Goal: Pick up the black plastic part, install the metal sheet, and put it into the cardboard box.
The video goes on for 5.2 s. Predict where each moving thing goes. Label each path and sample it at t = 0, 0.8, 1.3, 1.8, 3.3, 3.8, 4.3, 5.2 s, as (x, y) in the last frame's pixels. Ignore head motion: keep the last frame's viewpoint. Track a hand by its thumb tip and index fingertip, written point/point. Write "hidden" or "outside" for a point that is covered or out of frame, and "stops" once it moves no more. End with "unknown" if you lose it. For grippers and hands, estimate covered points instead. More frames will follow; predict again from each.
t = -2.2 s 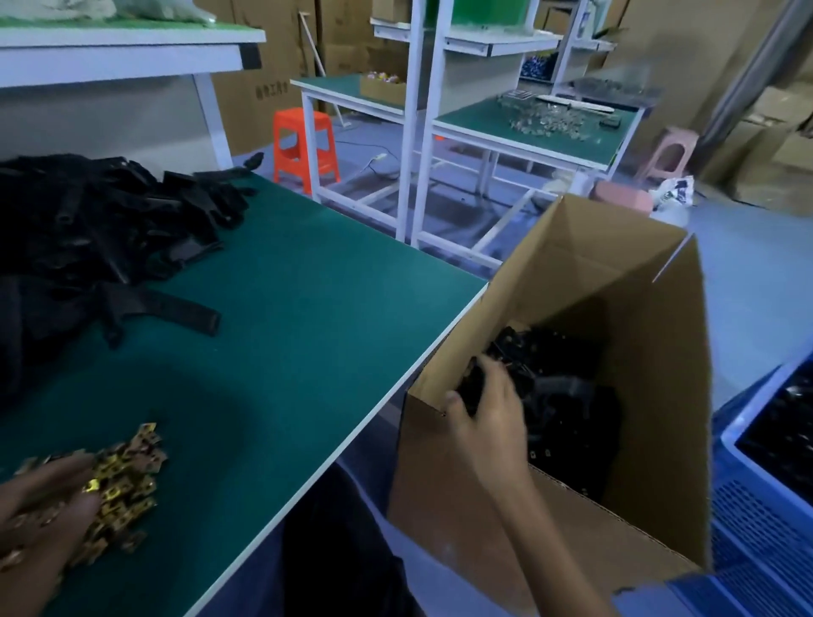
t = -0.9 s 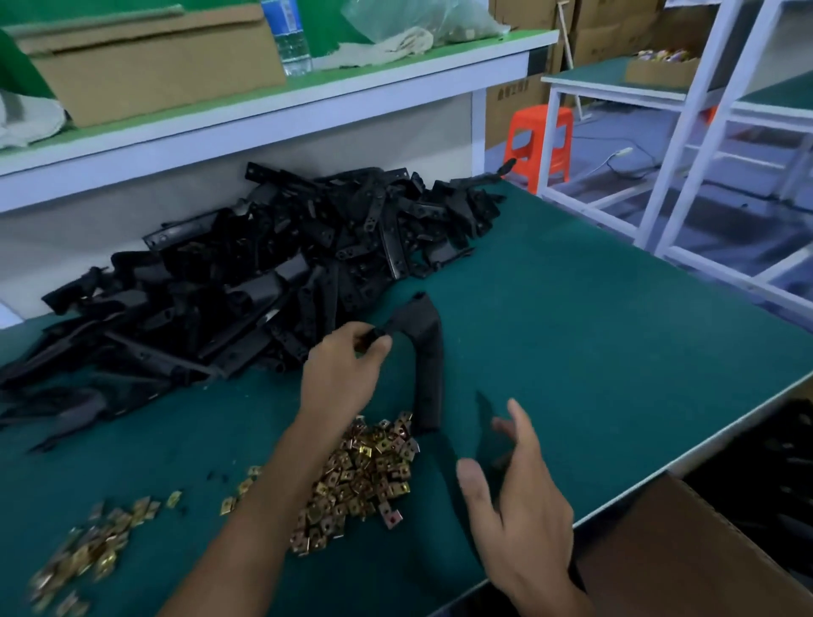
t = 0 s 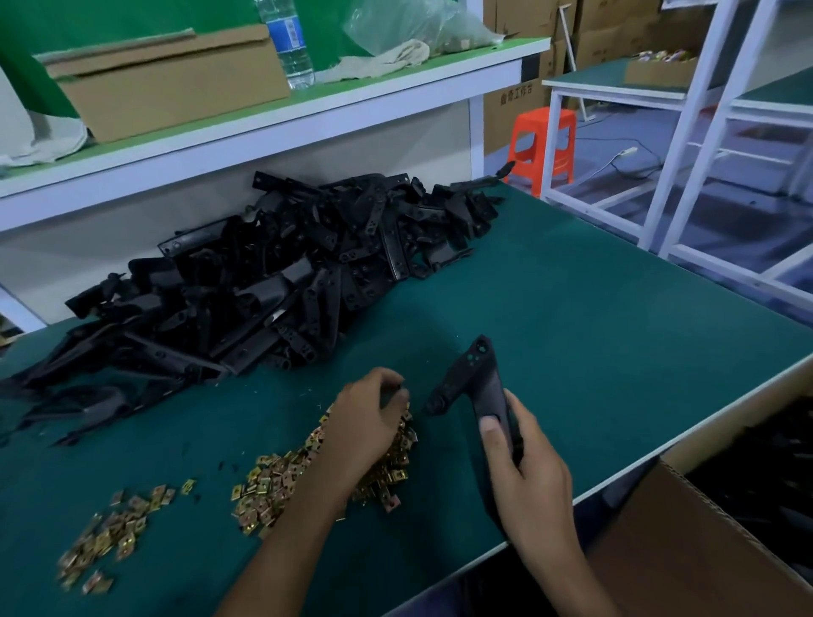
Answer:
black angled plastic part: (485, 388) (397, 455) (396, 455) (384, 463) (388, 448) (382, 453) stops
small brass metal clip: hidden (355, 453) (355, 471) (342, 479) (365, 464) (358, 470) (358, 479) hidden
small brass metal clip: hidden hidden hidden hidden (331, 409) (345, 418) (345, 430) hidden
left hand: (404, 388)/(405, 383) (347, 457)/(356, 449) (347, 476)/(354, 465) (337, 481)/(343, 463) (322, 406)/(336, 400) (342, 425)/(342, 410) (344, 434)/(336, 411) (349, 422)/(346, 422)
right hand: (483, 426)/(496, 390) (398, 490)/(414, 426) (403, 492)/(417, 430) (398, 500)/(405, 436) (394, 491)/(409, 425) (393, 491)/(412, 419) (394, 498)/(402, 432) (382, 493)/(395, 429)

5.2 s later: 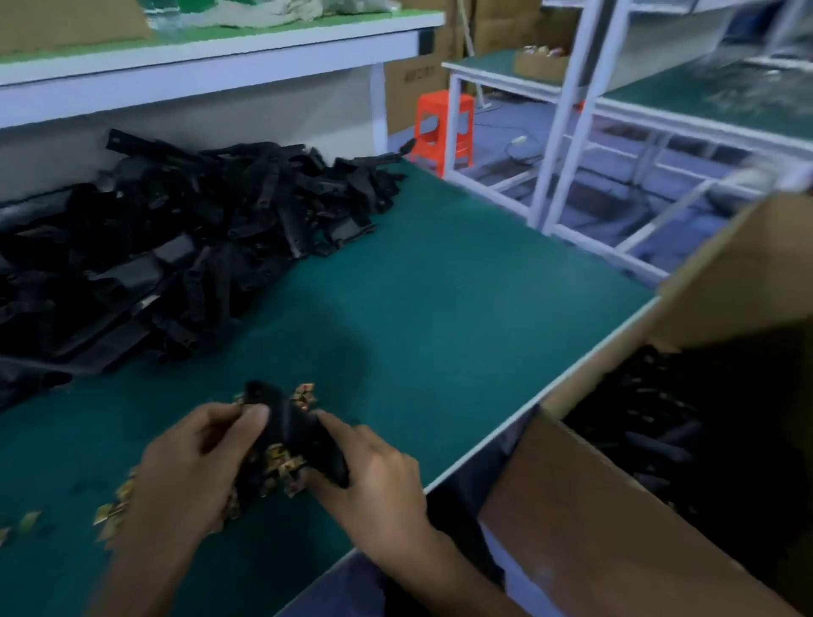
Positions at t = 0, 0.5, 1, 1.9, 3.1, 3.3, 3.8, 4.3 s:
black angled plastic part: hidden hidden hidden (239, 280) (349, 413) (350, 422) (343, 439) (339, 453)
small brass metal clip: hidden hidden hidden hidden hidden (264, 388) (269, 441) (278, 464)

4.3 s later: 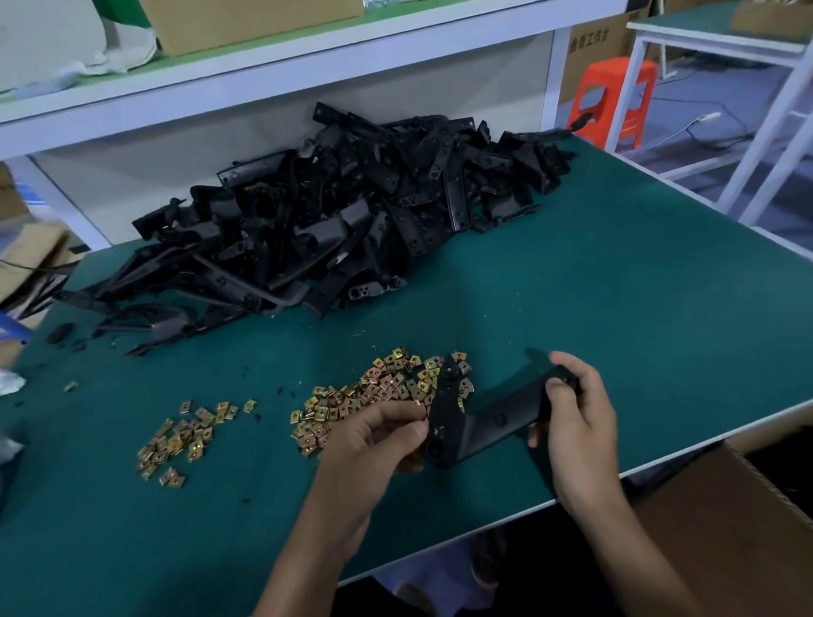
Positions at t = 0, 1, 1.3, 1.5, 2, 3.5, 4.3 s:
black angled plastic part: (485, 424) (484, 415) (490, 414) (489, 417) (488, 417) (501, 396) (490, 417)
small brass metal clip: (424, 420) (425, 411) (425, 408) (403, 406) (420, 410) (442, 385) (429, 427)
left hand: (421, 428)/(429, 415) (447, 424)/(421, 382) (424, 414)/(430, 402) (393, 407)/(408, 414) (411, 413)/(421, 410) (429, 350)/(433, 345) (422, 371)/(442, 358)
right hand: (557, 381)/(547, 356) (550, 378)/(555, 353) (558, 378)/(559, 354) (560, 380)/(558, 355) (561, 380)/(560, 355) (579, 377)/(582, 356) (556, 378)/(554, 358)

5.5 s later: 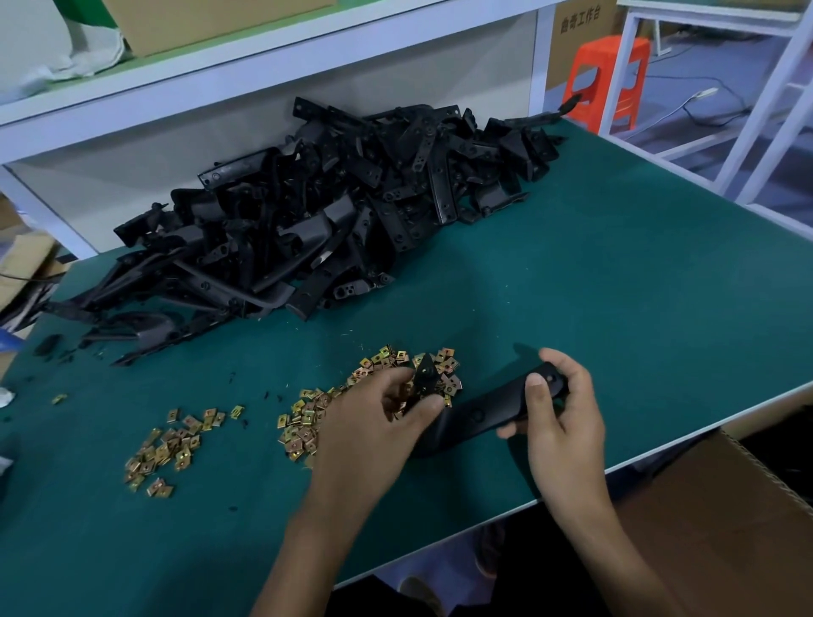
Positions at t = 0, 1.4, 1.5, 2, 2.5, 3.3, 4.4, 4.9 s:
black angled plastic part: (318, 285) (318, 285) (318, 285) (318, 285) (347, 281) (422, 313) (558, 386) (558, 388)

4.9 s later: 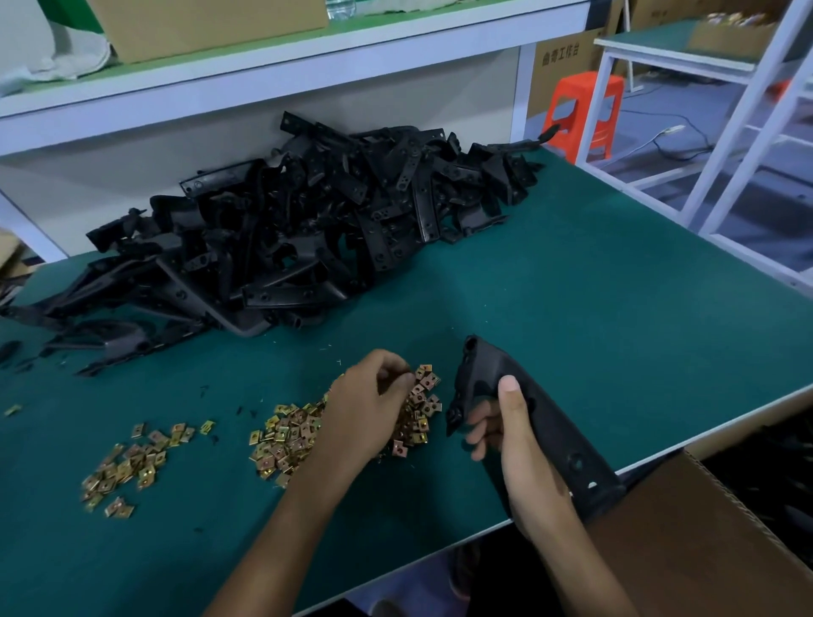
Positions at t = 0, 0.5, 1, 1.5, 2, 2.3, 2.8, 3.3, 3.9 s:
small brass metal clip: hidden (397, 395) (377, 385) (444, 414) (445, 417) (444, 418) (446, 419) (458, 406) (452, 410)
left hand: (412, 373)/(412, 371) (393, 401)/(398, 386) (371, 391)/(381, 383) (436, 423)/(446, 407) (439, 423)/(437, 400) (441, 422)/(443, 405) (442, 426)/(441, 403) (387, 375)/(389, 370) (394, 363)/(396, 366)
right hand: (507, 379)/(469, 425) (511, 387)/(468, 430) (506, 388)/(465, 433) (495, 390)/(477, 437) (489, 393)/(478, 441) (489, 394)/(477, 440) (481, 400)/(473, 448) (498, 387)/(477, 438) (488, 386)/(476, 442)

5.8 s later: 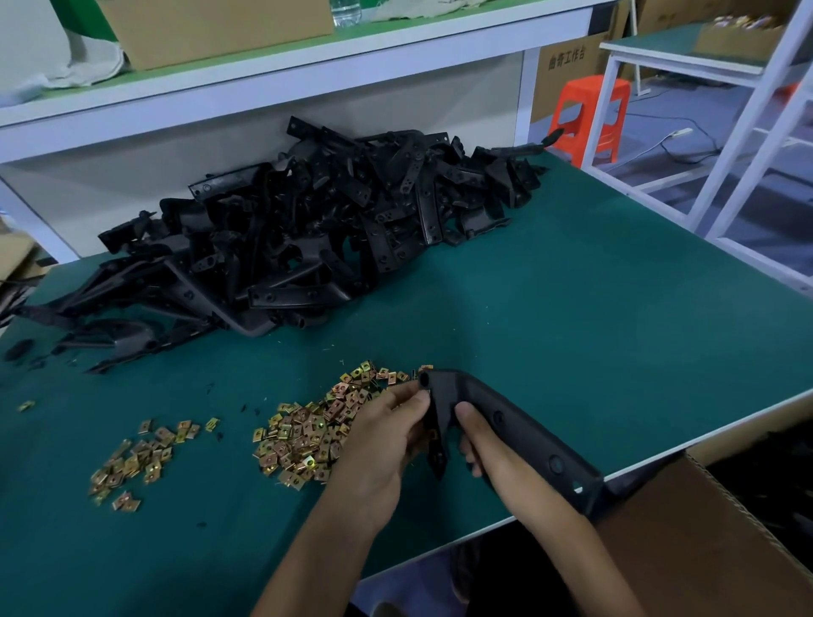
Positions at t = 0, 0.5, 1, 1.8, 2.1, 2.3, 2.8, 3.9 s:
black angled plastic part: (287, 296) (287, 296) (287, 296) (287, 296) (300, 275) (293, 291) (424, 393) (444, 367)

